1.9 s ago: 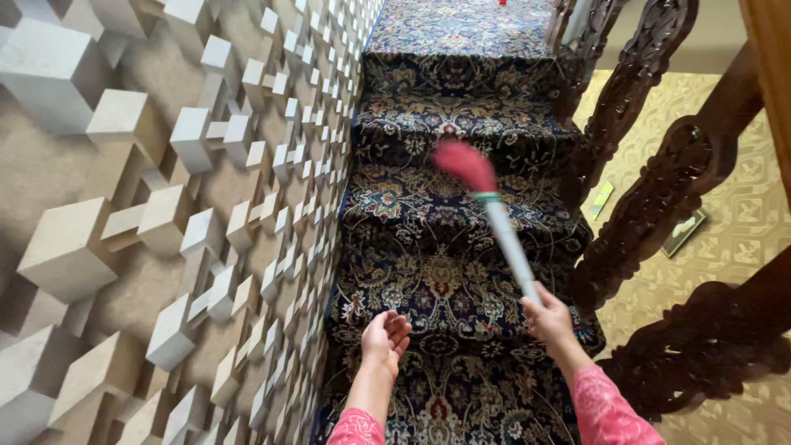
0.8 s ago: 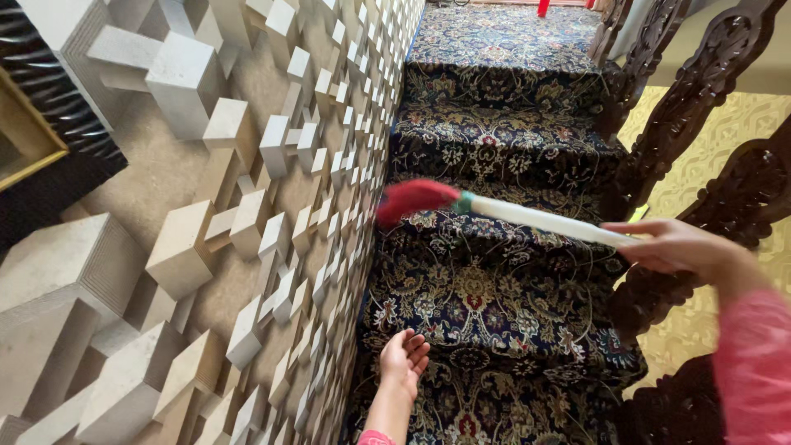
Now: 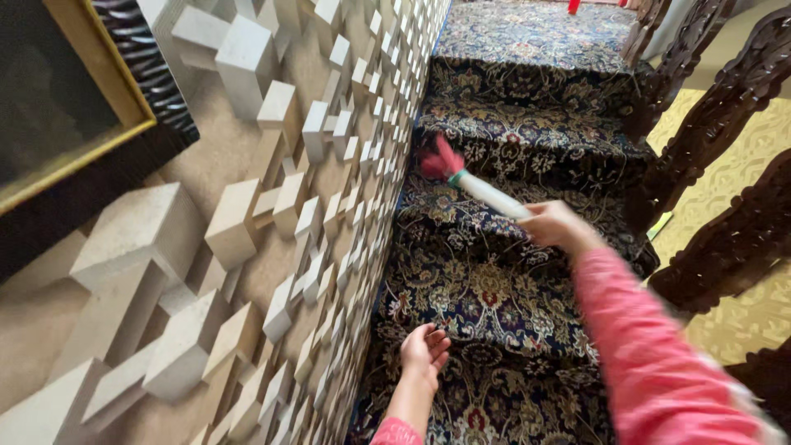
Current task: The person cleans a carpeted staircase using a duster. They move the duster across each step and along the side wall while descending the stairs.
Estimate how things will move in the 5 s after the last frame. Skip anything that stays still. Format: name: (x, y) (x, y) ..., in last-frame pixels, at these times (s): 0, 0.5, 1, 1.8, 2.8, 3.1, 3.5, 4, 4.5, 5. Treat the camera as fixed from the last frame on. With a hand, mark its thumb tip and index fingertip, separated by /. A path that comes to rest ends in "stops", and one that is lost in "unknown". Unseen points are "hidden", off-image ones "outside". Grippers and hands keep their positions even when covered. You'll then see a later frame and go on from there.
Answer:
red duster with white handle: (471, 185) (518, 187) (555, 250) (454, 217) (562, 270) (535, 244) (572, 284) (646, 335) (505, 348) (638, 378)
left hand: (424, 328)/(432, 328) (443, 304)/(451, 305) (463, 316)/(471, 318) (403, 347)/(411, 348) (472, 313)/(481, 314) (477, 308)/(484, 310) (474, 315)/(482, 317) (529, 332)/(536, 334) (477, 337)/(484, 338) (448, 343)/(456, 343)
right hand: (520, 226)/(517, 212) (600, 230)/(589, 215) (684, 344)/(674, 312) (468, 266)/(471, 248) (601, 347)/(599, 325) (635, 351)/(624, 317) (600, 365)/(599, 343) outside outside/(538, 417) outside/(617, 443)

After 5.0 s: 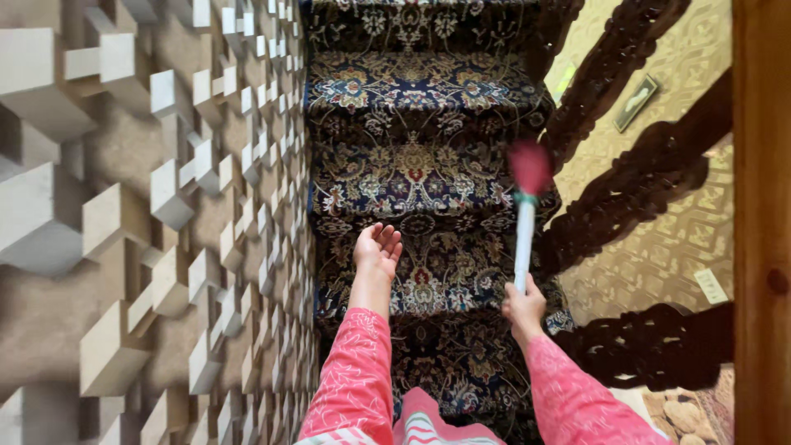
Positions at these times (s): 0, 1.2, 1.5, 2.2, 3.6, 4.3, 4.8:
red duster with white handle: (526, 216) (374, 198) (428, 214) (450, 226) (457, 254) (510, 220) (372, 238)
left hand: (373, 227)/(380, 226) (357, 249)/(364, 248) (352, 256)/(359, 253) (381, 256)/(386, 255) (415, 255)/(421, 253) (358, 266)/(364, 263) (324, 268)/(329, 266)
right hand: (503, 283)/(515, 269) (438, 242)/(431, 221) (556, 221)/(537, 202) (586, 252)/(563, 230) (520, 331)/(513, 304) (493, 273)/(502, 262) (452, 275)/(436, 253)

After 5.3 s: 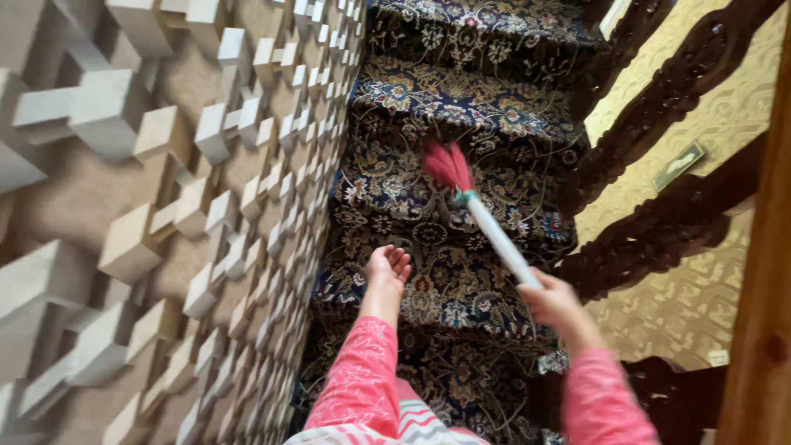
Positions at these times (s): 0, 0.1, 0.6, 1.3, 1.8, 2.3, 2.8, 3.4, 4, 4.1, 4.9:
red duster with white handle: (477, 211) (466, 234) (515, 235) (426, 247) (509, 236) (352, 226) (464, 224) (386, 257) (454, 273) (433, 271) (510, 270)
left hand: (386, 247)/(391, 247) (382, 253)/(388, 253) (416, 264)/(422, 265) (389, 255)/(395, 256) (338, 255)/(344, 255) (307, 263)/(311, 262) (365, 257)/(371, 258) (366, 265)/(371, 267) (383, 287)/(390, 288) (390, 289)/(397, 291) (492, 315)/(476, 308)
right hand: (520, 290)/(524, 269) (499, 306)/(500, 287) (578, 330)/(573, 304) (494, 346)/(490, 315) (490, 276)/(500, 274) (405, 286)/(402, 261) (522, 322)/(520, 297) (462, 353)/(457, 323) (470, 357)/(476, 333) (465, 365)/(465, 338) (513, 396)/(521, 398)

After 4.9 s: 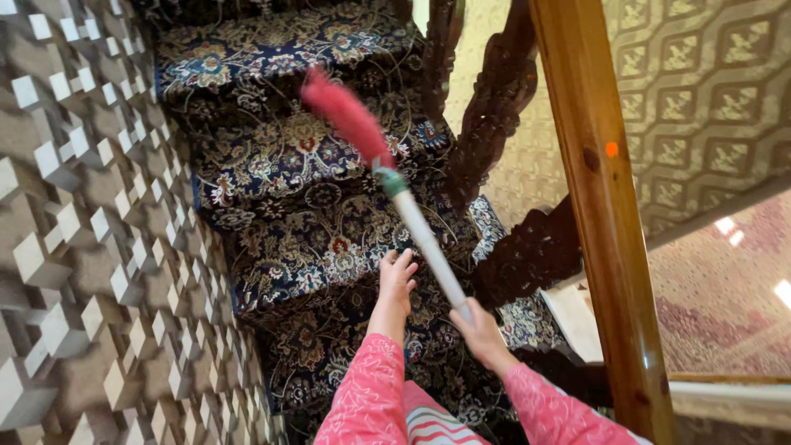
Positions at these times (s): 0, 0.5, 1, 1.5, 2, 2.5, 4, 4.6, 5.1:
red duster with white handle: (404, 204) (361, 228) (434, 165) (324, 221) (371, 176) (226, 211) (225, 218) (303, 229) (415, 191)
left hand: (407, 252)/(395, 252) (343, 282)/(348, 278) (343, 283)/(349, 279) (312, 291)/(319, 287) (259, 295)/(265, 290) (235, 316)/(242, 310) (264, 337)/(271, 332) (288, 313)/(292, 309) (327, 283)/(333, 281)
right hand: (452, 313)/(461, 309) (411, 300)/(417, 296) (449, 243)/(455, 245) (392, 280)/(393, 270) (338, 226)/(342, 230) (300, 245)/(300, 240) (287, 259)/(279, 240) (360, 277)/(351, 245) (441, 259)/(447, 225)

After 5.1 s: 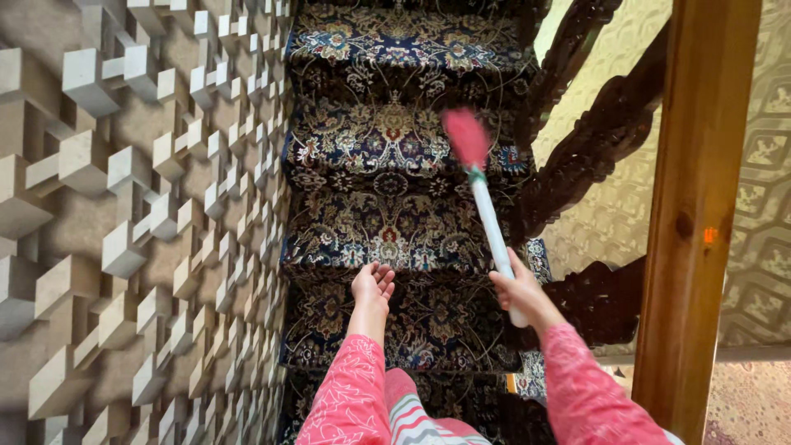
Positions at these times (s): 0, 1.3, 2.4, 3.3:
red duster with white handle: (483, 201) (371, 189) (411, 173) (287, 201)
left hand: (371, 263)/(376, 263) (279, 264)/(286, 263) (301, 258)/(309, 258) (300, 261)/(310, 266)
right hand: (489, 275)/(504, 244) (361, 256)/(365, 254) (347, 251)/(354, 250) (296, 277)/(294, 282)

